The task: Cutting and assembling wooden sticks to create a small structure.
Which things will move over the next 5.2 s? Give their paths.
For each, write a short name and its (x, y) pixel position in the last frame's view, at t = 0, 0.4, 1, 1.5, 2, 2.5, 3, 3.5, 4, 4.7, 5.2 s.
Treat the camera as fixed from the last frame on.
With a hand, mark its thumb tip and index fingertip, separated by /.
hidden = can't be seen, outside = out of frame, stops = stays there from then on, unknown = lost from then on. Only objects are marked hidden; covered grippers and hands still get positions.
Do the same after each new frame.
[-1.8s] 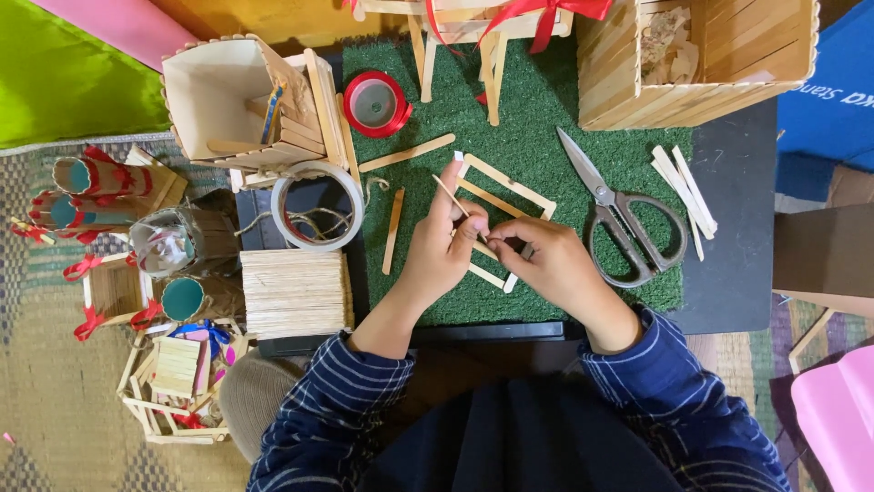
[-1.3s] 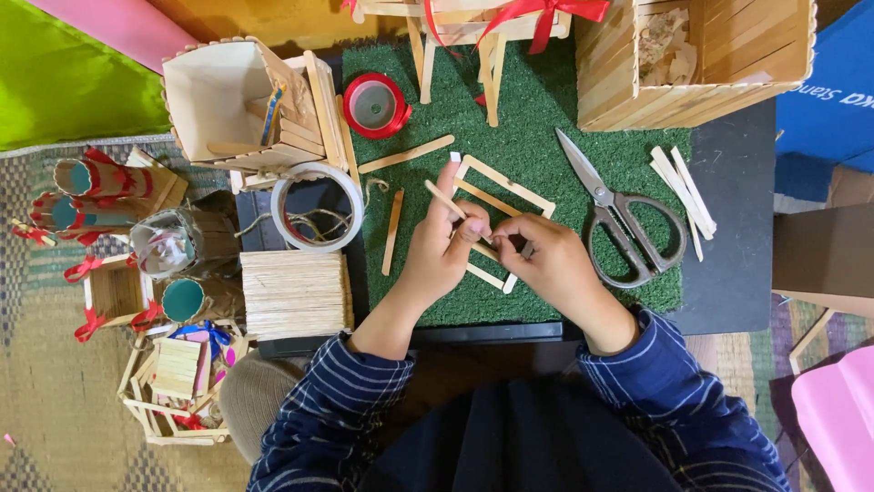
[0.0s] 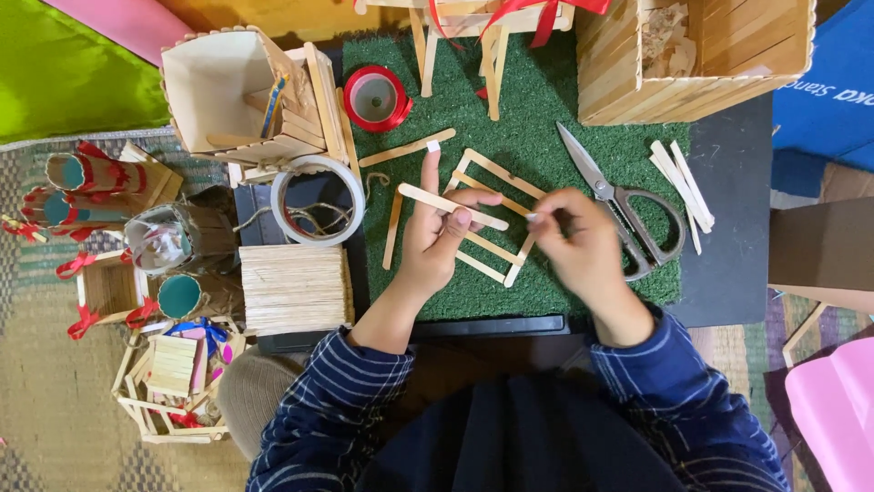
wooden popsicle stick: (453, 208) (459, 202) (479, 209) (491, 210) stops
left hand: (467, 210)/(435, 148) (471, 211)/(442, 149) (491, 224)/(443, 147) (500, 226)/(432, 143) (434, 195)/(415, 141) (440, 210)/(426, 146) (438, 208)/(430, 145) (438, 206)/(430, 145) (442, 201)/(433, 146) (443, 205)/(435, 149) (440, 202)/(437, 153)
right hand: (538, 217)/(538, 219) (776, 82)/(769, 87) (524, 220)/(513, 209) (508, 233)/(506, 221) (508, 228)/(499, 219) (507, 229)/(498, 221) (507, 227)/(498, 220) (506, 226)/(498, 222) (507, 227)/(497, 223) (539, 237)/(535, 226) (537, 235)/(536, 230)

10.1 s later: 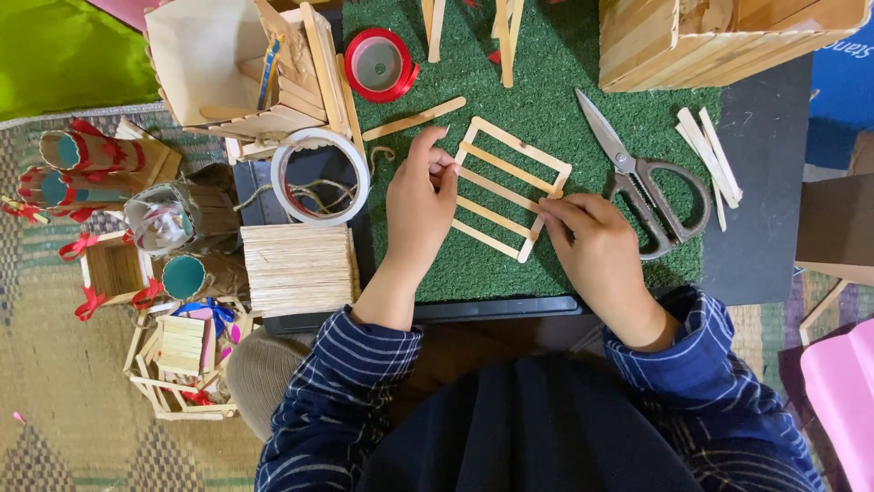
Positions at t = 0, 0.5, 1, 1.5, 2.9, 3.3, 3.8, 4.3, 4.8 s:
wooden popsicle stick: (497, 190) (498, 189) (499, 190) (495, 189) (497, 190) (495, 189) (501, 192) (503, 195) (515, 183)
slatted popsicle stick frame: (503, 189) (503, 189) (503, 189) (503, 189) (501, 190) (501, 189) (503, 191) (503, 191) (516, 177)
left hand: (452, 168)/(443, 133) (452, 169)/(445, 133) (452, 168)/(445, 133) (441, 167)/(441, 133) (443, 180)/(458, 130) (443, 180)/(455, 129) (452, 173)/(446, 125) (449, 166)/(437, 123) (454, 164)/(425, 114)
right hand: (548, 211)/(542, 200) (547, 209)/(543, 202) (551, 208)/(550, 204) (544, 209)/(556, 208) (549, 205)/(546, 193) (526, 179)/(520, 168) (563, 166)/(562, 146) (561, 166)/(551, 153) (593, 157)/(599, 143)

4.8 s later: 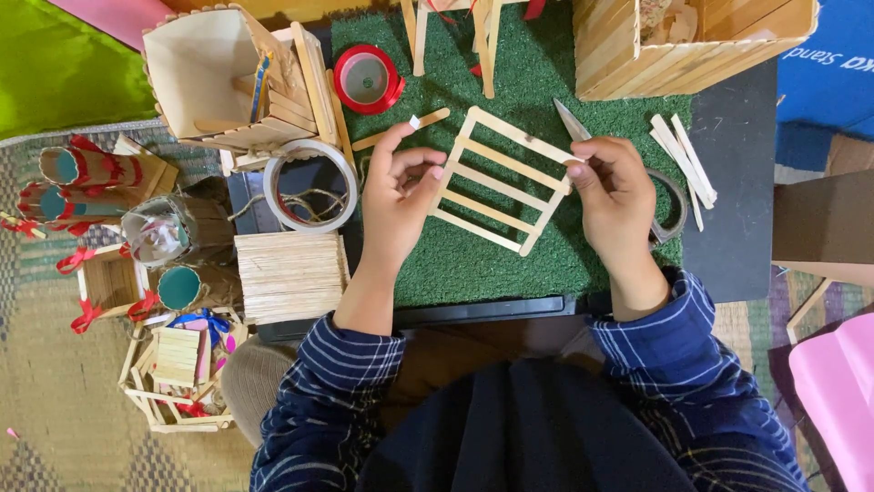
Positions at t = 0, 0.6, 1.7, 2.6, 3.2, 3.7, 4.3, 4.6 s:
wooden popsicle stick: (497, 187) (481, 176) (481, 174) (479, 161) (485, 165) (483, 161) (466, 180) (466, 180)
slatted popsicle stick frame: (498, 182) (481, 170) (481, 165) (483, 157) stops
bunch of thin pale stick offcuts: (684, 163) (684, 163) (684, 163) (684, 163) (684, 163) (675, 143) stops
left hand: (439, 171)/(410, 123) (424, 168)/(404, 122) (482, 242)/(468, 134) (451, 181)/(433, 115) (490, 216)/(453, 122) (486, 214)/(453, 127) (426, 168)/(432, 154) (329, 188)/(324, 174)
right hand: (571, 161)/(575, 148) (540, 154)/(542, 146) (585, 198)/(600, 157) (535, 191)/(526, 170) (539, 189)/(536, 170) (688, 160)/(689, 134) (691, 133)/(693, 115) (701, 132)/(697, 119)

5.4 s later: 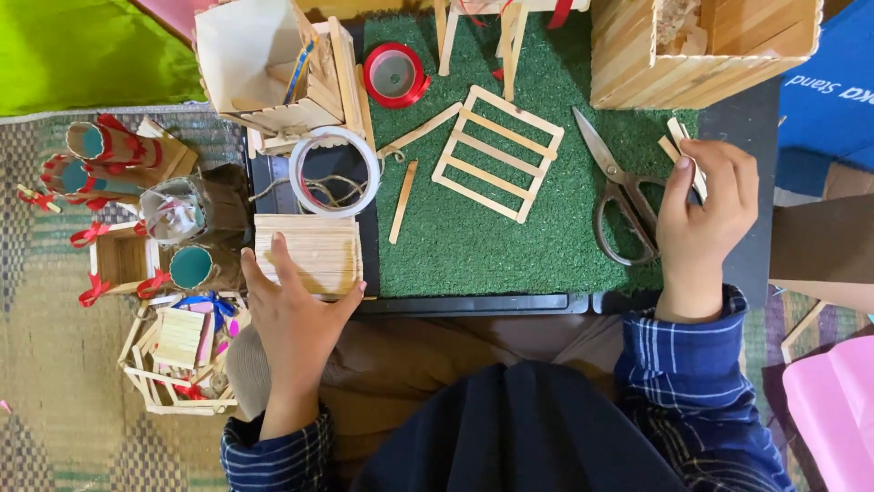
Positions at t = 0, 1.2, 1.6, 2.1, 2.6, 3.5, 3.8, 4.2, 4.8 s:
grey-handled scissors: (620, 184) (620, 184) (620, 184) (620, 185) (610, 240) (526, 295) (521, 291) stops
bundle of popsicle sticks: (307, 254) (444, 240) (505, 167) (485, 180) (466, 167) (442, 159) (451, 169) (454, 174) (471, 185)
left hand: (361, 287)/(276, 238) (449, 302)/(420, 264) (503, 229)/(447, 149) (492, 218)/(476, 189) (476, 208)/(461, 185) (462, 208)/(442, 183) (466, 216)/(446, 189) (468, 225)/(453, 197) (486, 234)/(471, 205)
right hand: (692, 155)/(682, 143) (525, 248)/(505, 205) (534, 199)/(531, 180) (616, 222)/(653, 195) (607, 266)/(602, 257) (554, 376)/(513, 315) (556, 359)/(502, 311) (546, 357)/(502, 310) (531, 352)/(507, 304)

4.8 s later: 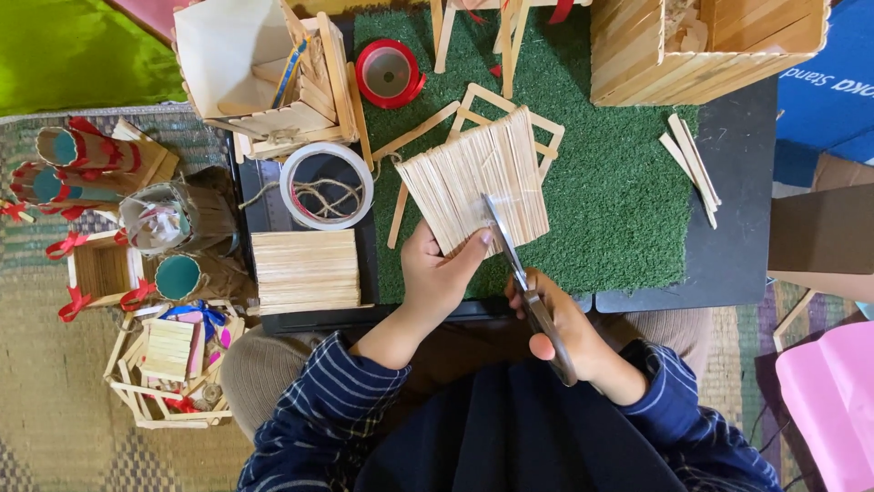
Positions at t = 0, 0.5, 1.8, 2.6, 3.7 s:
grey-handled scissors: (527, 290) (529, 286) (662, 210) stops
bundle of popsicle sticks: (475, 184) (439, 182) (478, 201) (487, 179) (476, 193)
left hand: (492, 234)/(475, 204) (475, 209)/(455, 188) (509, 237)/(495, 215) (503, 232)/(467, 187) (487, 230)/(429, 176)
right hand: (542, 354)/(511, 303) (539, 343)/(524, 299) (497, 238)/(506, 213) (451, 224)/(444, 219) outside/(780, 28)

